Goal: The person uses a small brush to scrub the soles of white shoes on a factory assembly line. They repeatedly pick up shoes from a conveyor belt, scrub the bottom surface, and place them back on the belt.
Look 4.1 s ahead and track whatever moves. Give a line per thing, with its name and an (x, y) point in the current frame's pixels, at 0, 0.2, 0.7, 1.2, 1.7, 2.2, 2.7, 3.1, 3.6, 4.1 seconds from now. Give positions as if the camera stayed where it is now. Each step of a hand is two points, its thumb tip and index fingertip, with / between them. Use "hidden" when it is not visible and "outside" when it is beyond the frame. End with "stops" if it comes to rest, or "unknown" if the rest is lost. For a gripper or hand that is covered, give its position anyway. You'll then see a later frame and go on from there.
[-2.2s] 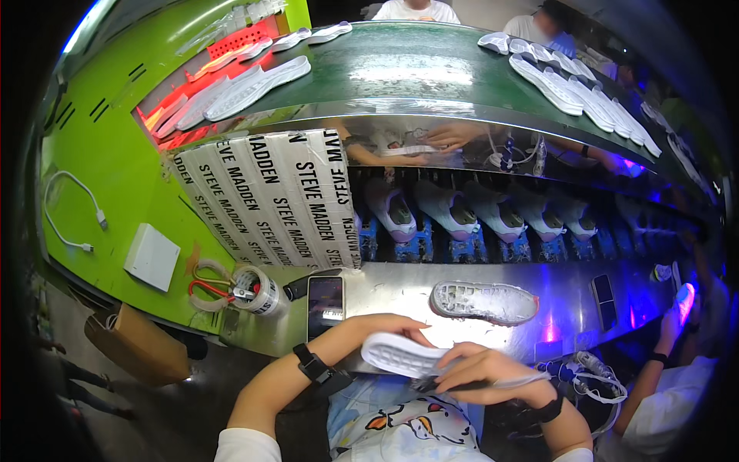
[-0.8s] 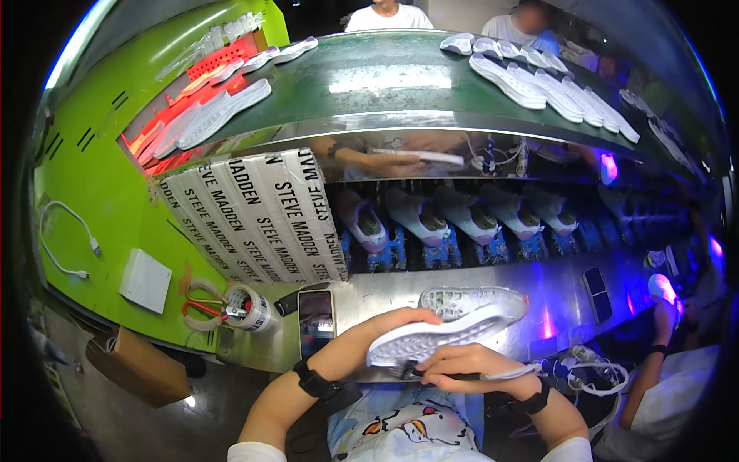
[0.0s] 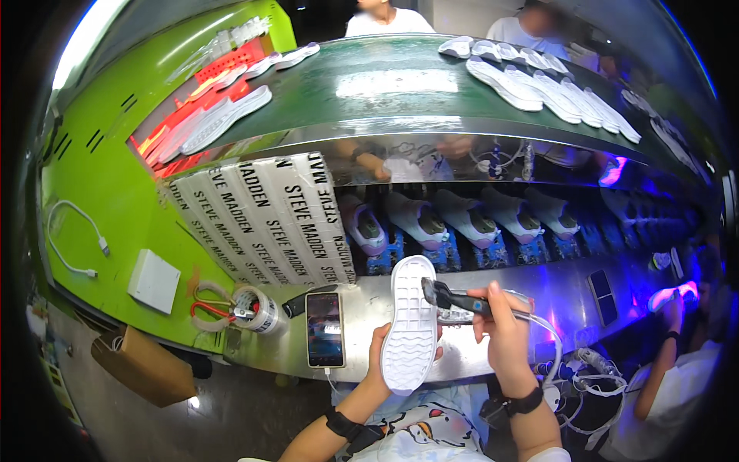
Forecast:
small black brush with hose: (464, 301) (457, 297) (428, 382) (507, 337) (520, 346) (498, 335) (435, 389) (441, 381) (466, 409) (450, 378)
white shoe sole: (411, 325) (417, 331) (400, 320) (267, 92) stops
white shoe sole: (503, 85) (503, 85) (503, 85) (503, 85) (471, 85) (431, 284) (428, 330) (421, 313) (423, 374) (430, 335)
left hand: (388, 323)/(427, 315) (391, 331)/(433, 323) (378, 316)/(418, 309) (455, 79)/(468, 77) (455, 76)/(448, 73) (424, 322)/(429, 279) (397, 332)/(428, 325) (389, 311)/(426, 308) (455, 357)/(455, 370) (404, 331)/(438, 315)
right hand: (494, 286)/(468, 297) (474, 279)/(449, 287) (425, 386)/(418, 370) (523, 348)/(514, 335) (519, 359)/(514, 346) (503, 348)/(499, 325) (423, 390)/(419, 375) (428, 387)/(418, 371) (464, 413)/(448, 410) (440, 378)/(436, 362)

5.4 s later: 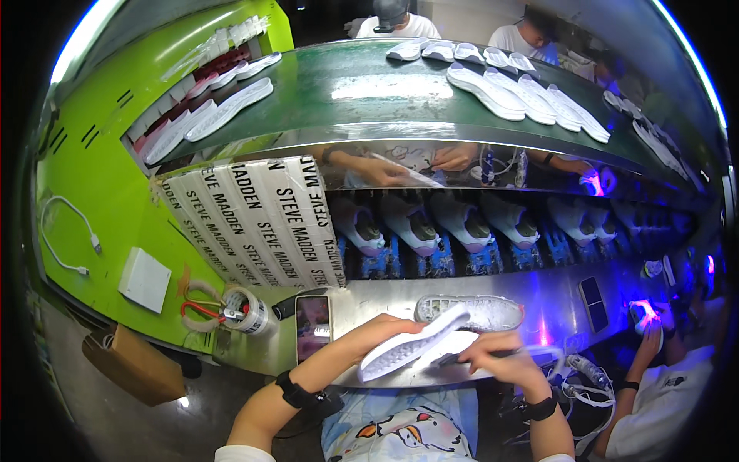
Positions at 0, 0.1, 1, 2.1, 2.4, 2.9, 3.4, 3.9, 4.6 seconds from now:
small black brush with hose: (471, 357) (489, 334) (528, 331) (410, 403) (431, 403) (450, 351) (436, 378) (444, 386) (494, 353)
white shoe sole: (413, 343) (415, 336) (246, 100) stops
white shoe sole: (485, 91) (485, 91) (464, 85) (402, 327) (423, 371) (399, 333) (398, 316) (440, 339) (416, 349)
left hand: (420, 329)/(429, 331) (416, 321)/(430, 323) (454, 76)/(442, 76) (374, 319)/(410, 323) (427, 353)/(435, 363) (371, 328)/(411, 316) (370, 312)/(418, 309) (410, 344)/(432, 331) (419, 336)/(426, 330)
right hand: (470, 356)/(462, 355) (490, 329)/(480, 331) (528, 344)/(523, 325) (405, 412)/(389, 400) (428, 411)/(410, 404) (429, 357)/(424, 340) (409, 375)/(398, 371) (428, 389)/(421, 387) (488, 340)/(478, 353)

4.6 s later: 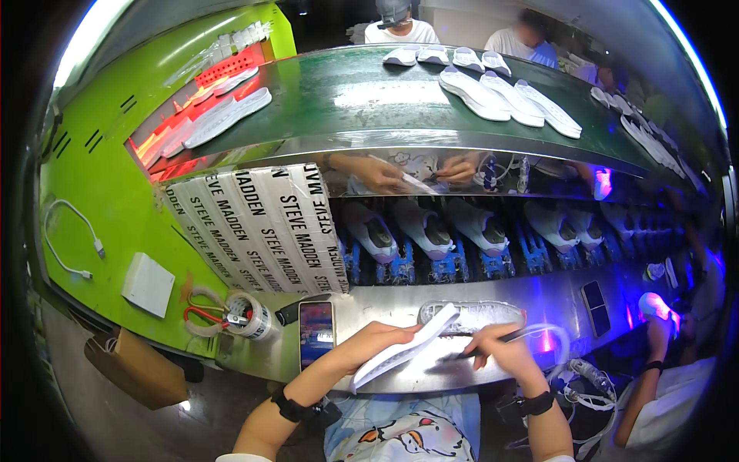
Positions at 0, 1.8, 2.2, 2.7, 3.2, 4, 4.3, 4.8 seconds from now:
small black brush with hose: (483, 348) (448, 374) (427, 394) (441, 405) (447, 355) (442, 397) (457, 396) (495, 360)
white shoe sole: (406, 345) (254, 108) stops
white shoe sole: (473, 95) (423, 357) (392, 326) (428, 376) (408, 343) (434, 335) (442, 358) (419, 355)
left hand: (410, 334)/(418, 330) (391, 351)/(422, 349) (367, 329)/(402, 323) (433, 354)/(438, 366) (383, 338)/(418, 327) (415, 323)/(447, 327) (418, 352)/(444, 341) (426, 336)/(435, 334)
right hand: (476, 335)/(467, 348) (436, 383)/(434, 368) (406, 402)/(397, 387) (436, 412)/(419, 407) (424, 365)/(420, 352) (427, 397)/(418, 396) (444, 395)/(436, 395) (491, 346)/(481, 356)

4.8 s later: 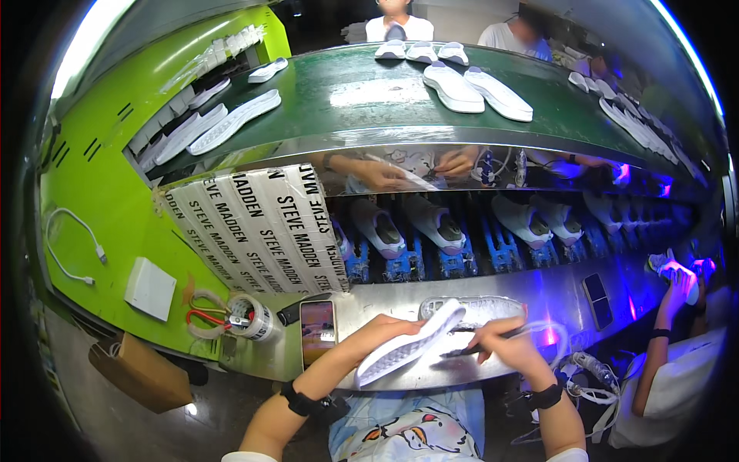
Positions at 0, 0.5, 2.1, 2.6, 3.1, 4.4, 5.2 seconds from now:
small black brush with hose: (485, 344) (507, 366) (443, 349) (446, 357) (425, 388) (452, 397) (506, 385)
white shoe sole: (410, 343) (399, 220) (249, 106) stops
white shoe sole: (453, 88) (453, 88) (422, 325) (412, 321) (440, 339) (431, 325) (455, 360)
left hand: (417, 326)/(427, 325) (373, 214)/(418, 208) (401, 324)/(424, 316) (394, 316)/(421, 311) (432, 322)/(455, 325) (405, 319)/(449, 311) (463, 340)/(463, 352)
right hand: (479, 331)/(471, 341) (522, 381)/(501, 365) (439, 372)/(430, 360) (434, 377)/(426, 367) (446, 394)/(434, 390) (443, 390)/(430, 395) (490, 386)/(484, 390)

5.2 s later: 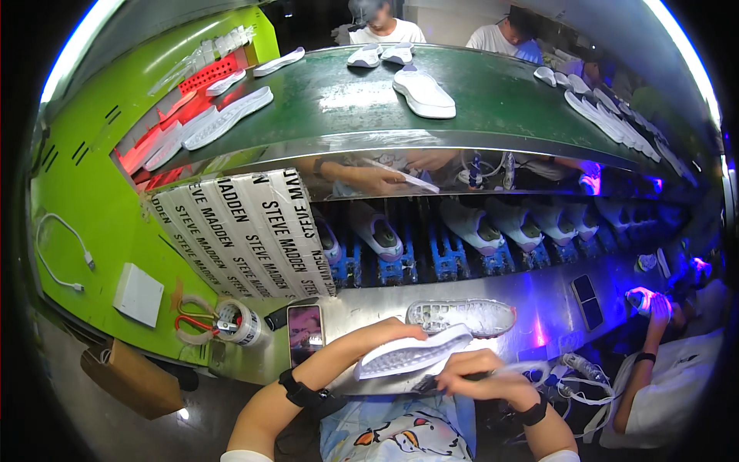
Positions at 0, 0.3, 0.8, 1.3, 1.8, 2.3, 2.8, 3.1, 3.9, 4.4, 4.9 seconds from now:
small black brush with hose: (462, 379) (497, 349) (506, 349) (513, 333) (453, 354) (422, 381) (435, 396) (468, 364) (436, 388) (452, 401) (496, 363)
white shoe sole: (413, 352) (410, 348) (300, 121) (242, 101) stops
white shoe sole: (424, 92) (424, 92) (424, 92) (405, 84) (412, 342) (385, 320) (433, 364) (422, 337) (410, 319) (454, 349) (433, 362)
left hand: (422, 333)/(425, 344) (412, 332)/(419, 341) (318, 138)/(357, 121) (392, 80)/(386, 82) (380, 339)/(413, 336) (361, 323)/(394, 313) (433, 341)/(443, 351) (385, 311)/(424, 316) (387, 313)/(429, 308) (428, 345)/(448, 332) (440, 350)/(438, 351)
right hand: (446, 379)/(441, 383) (489, 344)/(481, 352) (540, 363)/(508, 350) (506, 346)/(508, 324) (439, 360)/(437, 342) (400, 390)/(394, 375) (429, 405)/(414, 397) (461, 375)/(455, 357) (422, 388)/(410, 394) (439, 403)/(433, 400) (473, 367)/(466, 372)

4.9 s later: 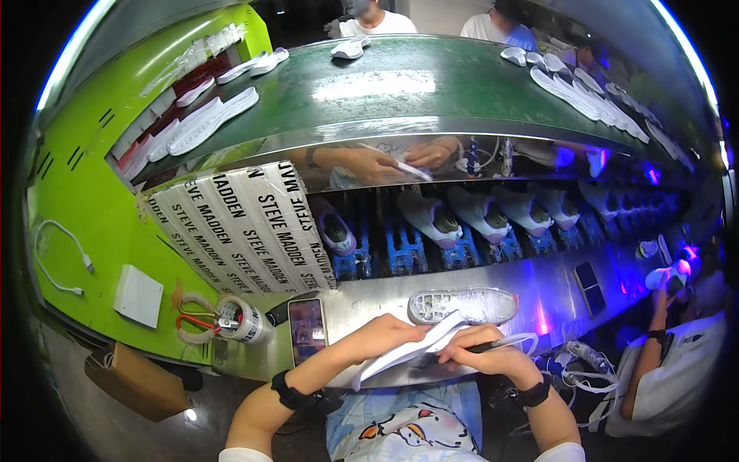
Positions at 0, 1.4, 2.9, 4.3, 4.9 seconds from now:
small black brush with hose: (476, 349) (521, 319) (537, 322) (448, 365) (495, 381)
white shoe sole: (413, 349) (366, 223) (235, 109) stops
white shoe sole: (563, 94) (563, 94) (561, 86) (411, 308) (438, 355)
left hand: (420, 337)/(421, 338) (349, 208)/(406, 197) (586, 113)/(576, 98) (384, 311)/(418, 303) (455, 325)/(459, 347)
right hand: (452, 353)/(446, 358) (551, 312)/(526, 314) (539, 329)/(525, 326) (434, 380)/(425, 366) (495, 389)/(482, 387)

